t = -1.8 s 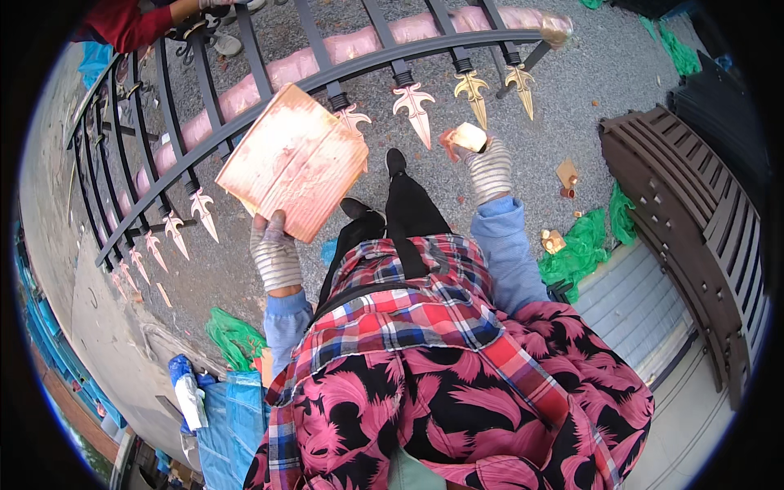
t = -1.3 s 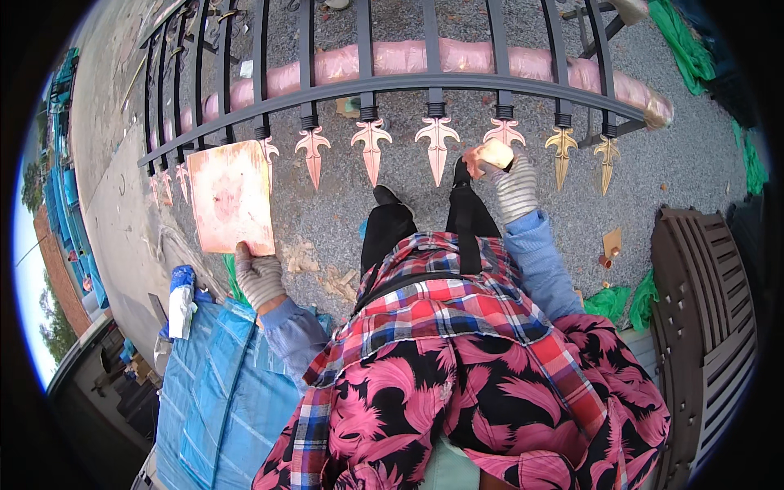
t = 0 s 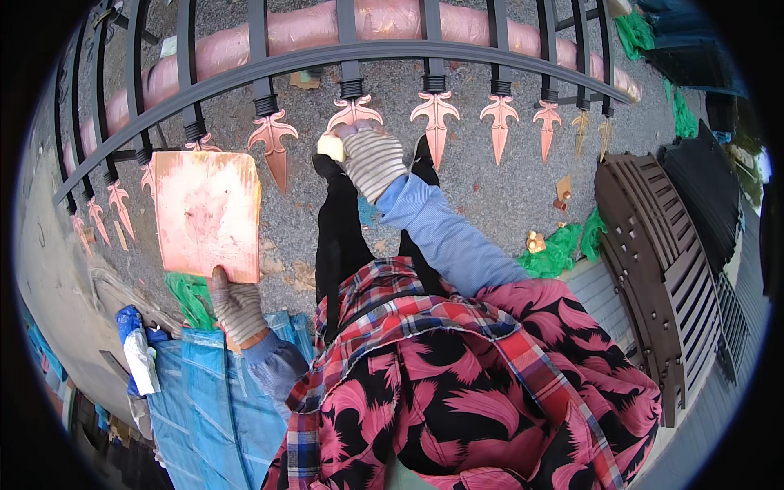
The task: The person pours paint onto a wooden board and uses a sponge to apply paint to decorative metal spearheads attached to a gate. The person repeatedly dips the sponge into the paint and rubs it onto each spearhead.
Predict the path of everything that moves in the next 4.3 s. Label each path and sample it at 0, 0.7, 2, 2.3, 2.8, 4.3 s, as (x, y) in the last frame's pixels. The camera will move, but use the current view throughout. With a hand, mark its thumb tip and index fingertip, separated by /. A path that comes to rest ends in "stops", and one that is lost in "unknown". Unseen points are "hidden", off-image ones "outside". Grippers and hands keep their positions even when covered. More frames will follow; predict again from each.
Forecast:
paint-stained square board: (206, 214) (376, 130) (416, 132) (418, 138) (410, 140) (457, 132)
small paint sponge: (331, 146) (584, 136) (550, 126) (564, 125) (572, 117) (570, 127)
left hand: (215, 266)/(212, 254) (371, 208)/(358, 184) (413, 200)/(393, 179) (420, 210)/(396, 187) (409, 216)/(390, 197) (455, 193)/(428, 167)
right hand: (340, 157)/(339, 145) (579, 133)/(583, 137) (556, 125)/(560, 116) (563, 127)/(565, 115) (568, 121)/(572, 113) (564, 123)/(566, 123)

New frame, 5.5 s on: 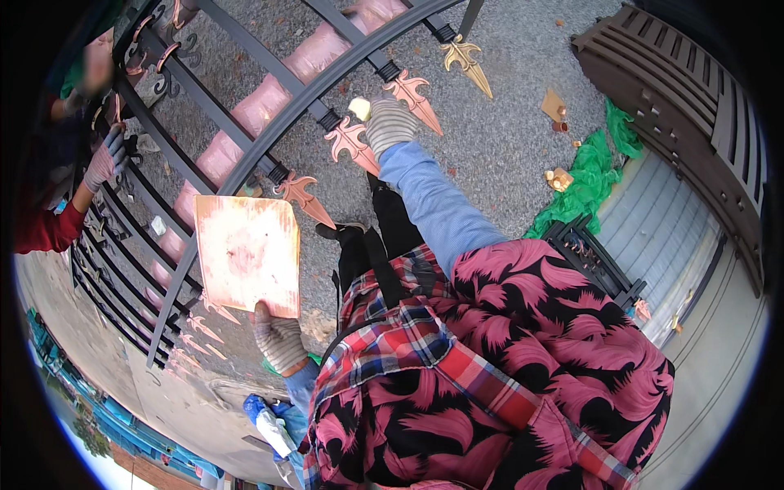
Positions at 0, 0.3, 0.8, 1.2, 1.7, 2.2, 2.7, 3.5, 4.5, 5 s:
paint-stained square board: (247, 254) (243, 261) (245, 262) (250, 256) (253, 251) (253, 245) (256, 248) (261, 220) (251, 223) (263, 196)
small paint sponge: (360, 109) (384, 103) (434, 73) (375, 129) (434, 93) (460, 119) (457, 48) (424, 68) (428, 84) (465, 89)
left hand: (259, 309)/(254, 293) (255, 315)/(253, 301) (260, 314)/(255, 299) (262, 311)/(256, 294) (266, 308)/(261, 291) (264, 306)/(257, 285) (272, 301)/(270, 284) (275, 273)/(272, 258) (263, 273)/(259, 260) (268, 252)/(260, 236)
right hand: (375, 116)/(378, 98) (393, 97)/(394, 85) (426, 83)/(430, 71) (383, 128)/(384, 114) (417, 108)/(435, 90) (452, 129)/(466, 107) (447, 55)/(470, 49) (416, 77)/(433, 63) (429, 83)/(436, 75) (457, 93)/(464, 87)

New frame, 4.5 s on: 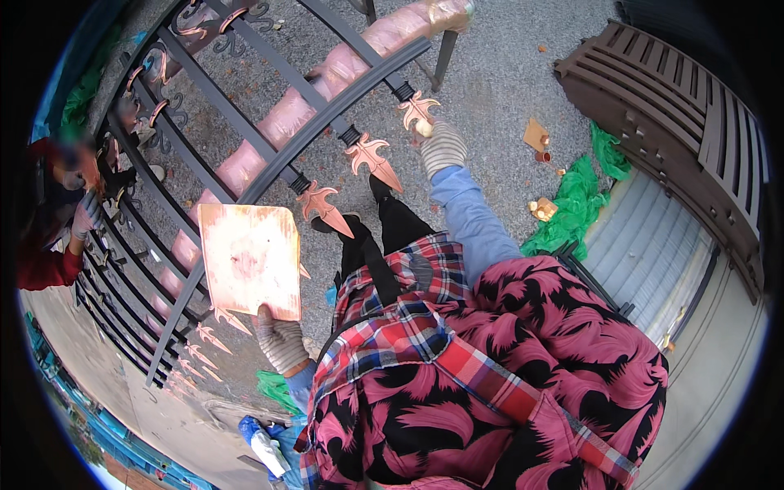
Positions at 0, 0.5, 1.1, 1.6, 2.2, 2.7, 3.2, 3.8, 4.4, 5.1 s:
paint-stained square board: (250, 260) (261, 236) (275, 233) (271, 245) (272, 254) (284, 244) (278, 252) (278, 255) (277, 255) (275, 262)
small paint sponge: (421, 129) (457, 132) (403, 138) (428, 105) (447, 82) (429, 119) (443, 146) (435, 99) (431, 85) (411, 107)
left hand: (261, 307)/(257, 293) (266, 289)/(258, 273) (276, 289)/(265, 269) (277, 299)/(265, 280) (281, 306)/(271, 289) (296, 298)/(282, 282) (298, 300)/(282, 286) (292, 306)/(279, 290) (290, 308)/(278, 292) (286, 310)/(277, 295)
right hand: (422, 128)/(430, 119) (450, 136)/(456, 130) (407, 135)/(412, 127) (438, 108)/(443, 100) (433, 82)/(442, 76) (433, 127)/(442, 116) (444, 148)/(446, 133) (433, 107)/(440, 95) (424, 94)/(437, 83) (402, 113)/(411, 105)

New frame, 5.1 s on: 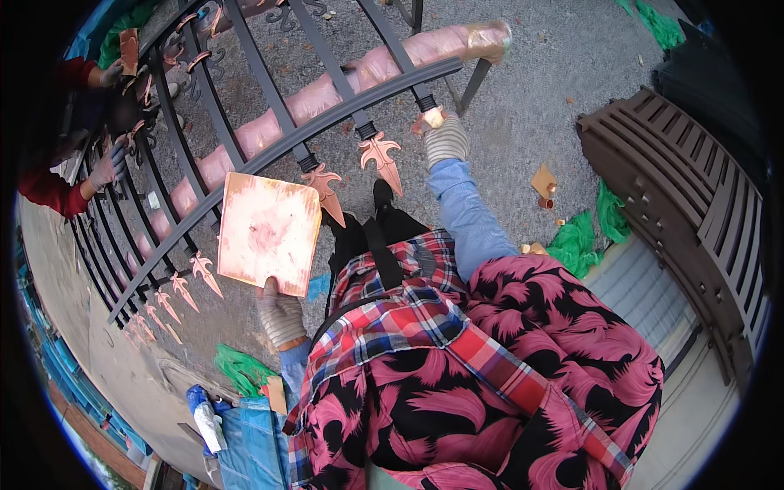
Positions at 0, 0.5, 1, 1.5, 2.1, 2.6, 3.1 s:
paint-stained square board: (270, 233) (274, 228) (275, 228) (264, 220) (265, 221) (258, 224) (230, 247)
small paint sponge: (431, 119) (409, 133) (406, 132) (403, 141) (405, 163) (494, 177) (499, 199)
left hand: (270, 281)/(263, 266) (271, 276)/(265, 262) (270, 277)/(264, 262) (253, 269)/(246, 250) (249, 268)/(245, 251) (245, 274)/(241, 259) (227, 290)/(228, 280)
right hand: (421, 122)/(431, 117) (399, 141)/(418, 130) (394, 137)/(412, 136) (401, 148)/(420, 143) (397, 170)/(420, 159) (484, 164)/(492, 163) (495, 184)/(502, 182)

